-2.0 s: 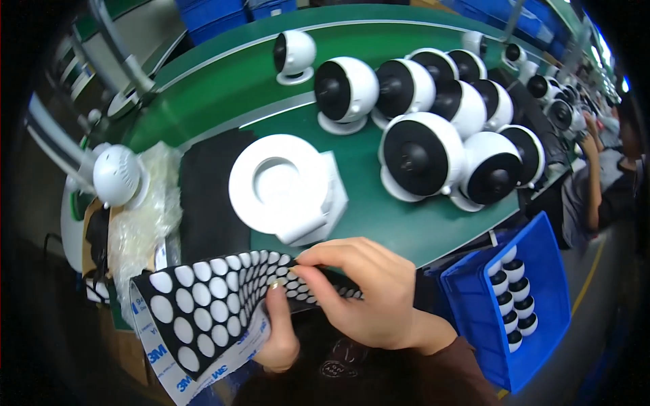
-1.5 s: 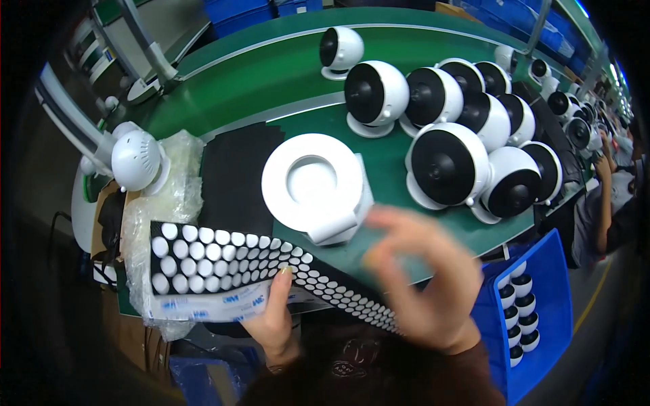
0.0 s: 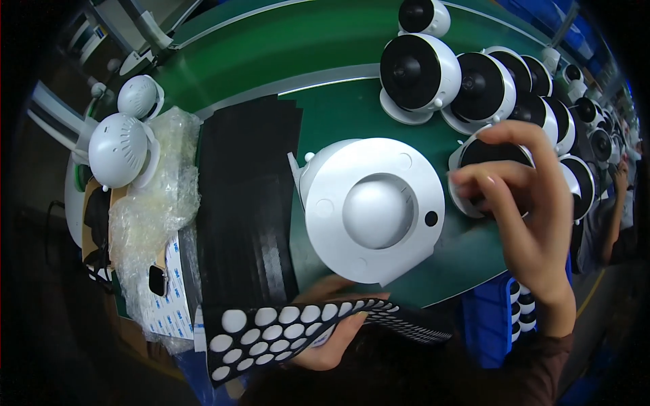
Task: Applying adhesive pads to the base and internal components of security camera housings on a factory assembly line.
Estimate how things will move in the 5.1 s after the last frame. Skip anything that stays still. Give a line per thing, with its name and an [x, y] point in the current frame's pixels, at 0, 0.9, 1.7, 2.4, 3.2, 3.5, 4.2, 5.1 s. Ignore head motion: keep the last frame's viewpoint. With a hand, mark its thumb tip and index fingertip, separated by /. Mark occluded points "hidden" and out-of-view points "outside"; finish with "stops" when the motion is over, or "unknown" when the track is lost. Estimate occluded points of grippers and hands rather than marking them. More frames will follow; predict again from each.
black adhesive pad sheet with 3M backing: [315, 325] [320, 327] [308, 332] [327, 340] [324, 321] [333, 324] [329, 330] [328, 317]
white spherical camera housing with ring base: [372, 208] [362, 204] [362, 204] [364, 207] [350, 211] [368, 210] [359, 211] [362, 215]
round black adhesive pad: hidden hidden hidden [399, 162] [376, 171] [421, 157] [383, 167] hidden
left hand: [348, 309]/[360, 290] [331, 307]/[325, 298] [335, 316]/[319, 277] [349, 316]/[314, 252] [351, 299]/[372, 285] [362, 304]/[386, 287] [339, 294]/[356, 283] [341, 299]/[348, 281]
right hand: [470, 204]/[473, 164] [398, 309]/[406, 304] [467, 180]/[471, 162] [413, 153]/[417, 153] [401, 165]/[398, 155] [418, 137]/[422, 137] [393, 160]/[400, 156] [373, 167]/[391, 183]

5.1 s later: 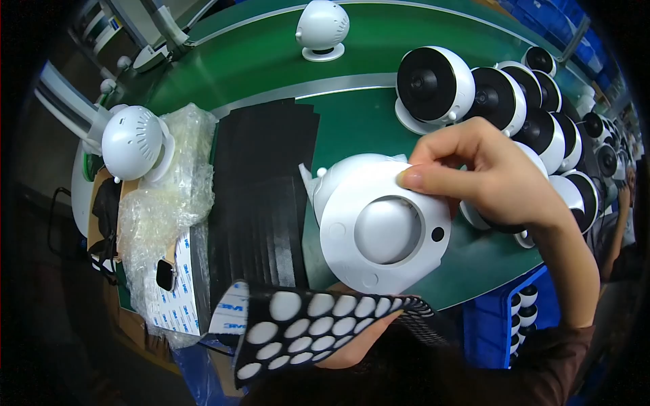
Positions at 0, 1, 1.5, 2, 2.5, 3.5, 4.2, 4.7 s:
black adhesive pad sheet with 3M backing: [340, 320] [297, 335] [313, 342] [319, 343] [318, 333] [296, 319] [283, 324] [284, 318]
round black adhesive pad: hidden hidden hidden hidden hidden [381, 272] [368, 282] [371, 284]
left hand: [354, 303]/[361, 286] [372, 326]/[367, 302] [369, 322]/[371, 305] [368, 322]/[368, 305] [349, 304]/[344, 285] [352, 312]/[349, 292] [360, 316]/[364, 285] [355, 313]/[350, 284]
right hand: [404, 179]/[416, 195] [394, 318]/[394, 311] [402, 319]/[407, 321] [398, 312]/[405, 308] [402, 318]/[406, 314] [410, 267]/[405, 261] [398, 280]/[394, 275] [400, 281]/[399, 275]

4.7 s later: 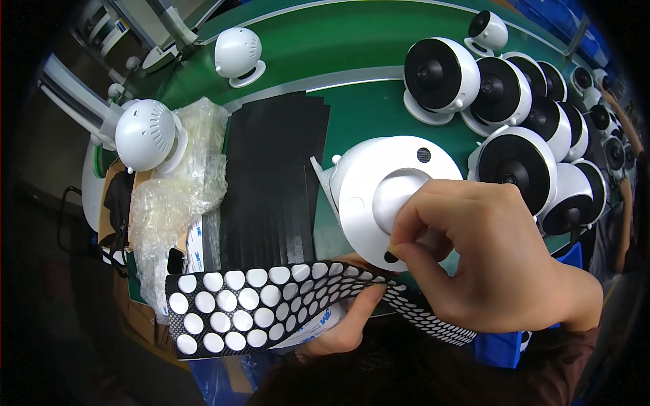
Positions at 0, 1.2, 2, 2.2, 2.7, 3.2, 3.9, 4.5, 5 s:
black adhesive pad sheet with 3M backing: [303, 296] [288, 315] [296, 287] [301, 292] [300, 298] [299, 300] [259, 284] [258, 279] [261, 269]
white spherical camera housing with ring base: [396, 199] [384, 209] [384, 209] [385, 207] [393, 199] [406, 206] [276, 37] [466, 27] [466, 27]
white spherical camera housing with ring base: hidden [189, 68] [189, 68] [189, 68] [189, 68] [189, 68] [189, 68] [189, 68] [230, 26]
round black adhesive pad: [391, 257] [410, 261] [410, 261] [410, 261] [410, 261] [410, 261] hidden hidden hidden
round black adhesive pad: hidden hidden [399, 264] [358, 220] [365, 214] [367, 219] hidden hidden hidden
left hand: [374, 291]/[370, 262] [343, 292]/[328, 274] [345, 288]/[309, 246] [369, 286]/[321, 211] [371, 286]/[375, 256] [368, 289]/[378, 274] [281, 288]/[270, 271] [282, 294]/[277, 279] [282, 280]/[279, 263]
right hand: [421, 251]/[420, 242] [400, 308]/[407, 288] [425, 257]/[432, 250] [392, 209]/[397, 200] [396, 206]/[389, 198] [389, 193]/[372, 154] [317, 50]/[318, 52] [296, 68]/[290, 50] [231, 48]/[268, 15]

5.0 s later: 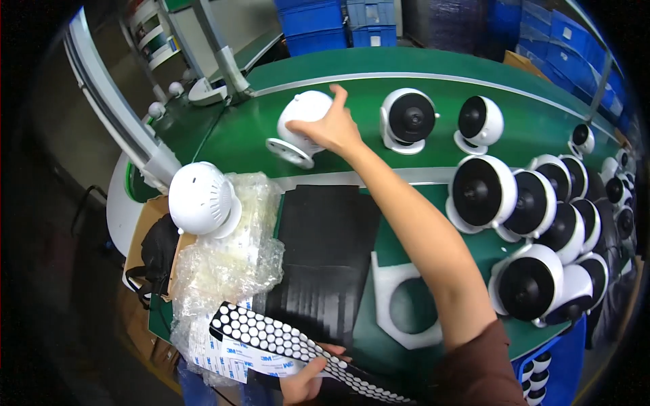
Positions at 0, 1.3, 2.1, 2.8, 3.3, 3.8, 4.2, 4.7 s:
black adhesive pad sheet with 3M backing: [305, 348] [333, 359] [305, 368] [317, 356] [313, 363] [327, 356] [365, 346] [414, 343]
white spherical camera housing with ring base: [307, 124] [444, 369] [365, 120] [400, 122] [413, 120] [508, 140] stops
white foam cradle: [410, 304] [410, 304] [410, 304] [410, 304] [410, 304] [421, 294] [426, 297] [426, 297]
left hand: [323, 360]/[321, 345] [347, 367]/[350, 351] [337, 380]/[342, 372] [337, 369]/[343, 357] [333, 373]/[329, 354] [333, 358]/[332, 343] [375, 367]/[358, 337] [386, 364]/[395, 325]
right hand: [295, 128]/[331, 95] [413, 324]/[406, 302] [391, 149]/[388, 147] [370, 163]/[375, 156] [370, 160]/[382, 140] [412, 335]/[425, 314] [412, 374]/[421, 364] [439, 377]/[446, 368]

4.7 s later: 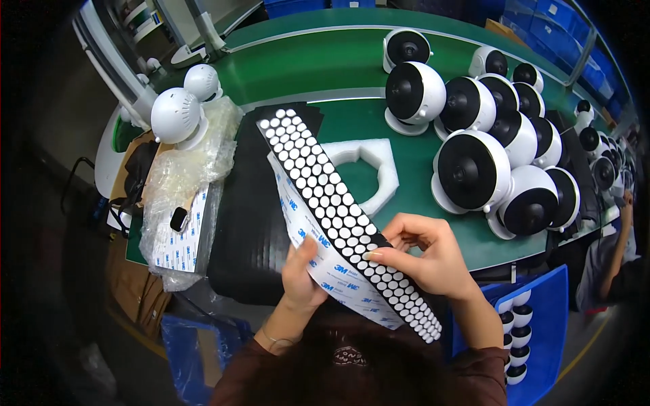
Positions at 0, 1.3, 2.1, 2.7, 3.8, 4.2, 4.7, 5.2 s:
black adhesive pad sheet with 3M backing: [340, 218] [291, 220] [267, 282] [254, 257] [259, 272] [264, 237] [306, 215] [240, 230]
white spherical camera housing with ring base: [201, 82] [201, 82] [201, 82] [201, 82] [300, 52] [346, 145] [342, 173] [346, 174]
white foam cradle: [361, 176] [361, 176] [362, 139] [353, 172] [302, 169] stops
left hand: [312, 240]/[326, 208] [303, 235]/[282, 214] [289, 293]/[280, 269] [280, 278]/[257, 243] [281, 294]/[260, 261] [287, 265]/[265, 233] [325, 257]/[309, 213] [297, 264]/[280, 236]
right hand: [370, 259]/[380, 252] [369, 241]/[368, 240] [326, 124]/[337, 94] [360, 218]/[358, 203] [295, 65]/[322, 27] [340, 91]/[345, 114] [348, 154]/[355, 132] [341, 252]/[340, 231]

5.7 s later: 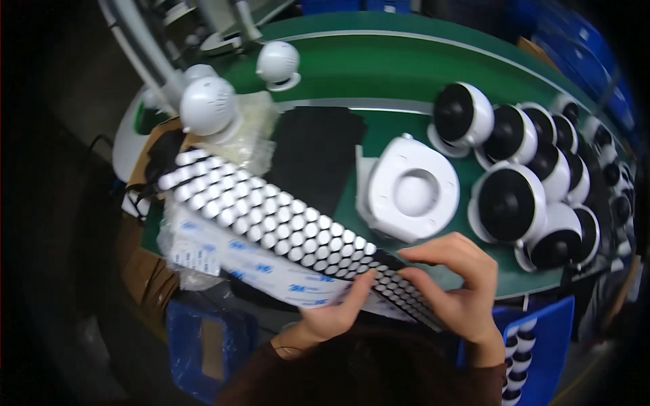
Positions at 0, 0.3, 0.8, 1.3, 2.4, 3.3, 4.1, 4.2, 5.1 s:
black adhesive pad sheet with 3M backing: [310, 244] [336, 255] [329, 257] [333, 258] [316, 253] [312, 252] [305, 261] [311, 261] [332, 261]
white spherical camera housing with ring base: [411, 189] [411, 189] [411, 189] [411, 189] [426, 199] [425, 201] [421, 207] stops
round black adhesive pad: hidden hidden hidden [412, 262] [423, 173] [419, 174] stops
left hand: [372, 282]/[358, 253] [391, 291]/[377, 257] [393, 294]/[388, 264] [387, 296]/[392, 267] [392, 294]/[390, 229] [385, 297]/[384, 234] [359, 292]/[346, 255] [363, 299]/[347, 263] [375, 284]/[365, 243]
right hand: [413, 271]/[416, 254] [424, 278]/[431, 268] [419, 275]/[428, 264] [424, 273]/[429, 264] [437, 169]/[440, 169] [431, 170]/[440, 163] [422, 269]/[429, 238] [406, 292]/[414, 268] [471, 255]/[475, 250]

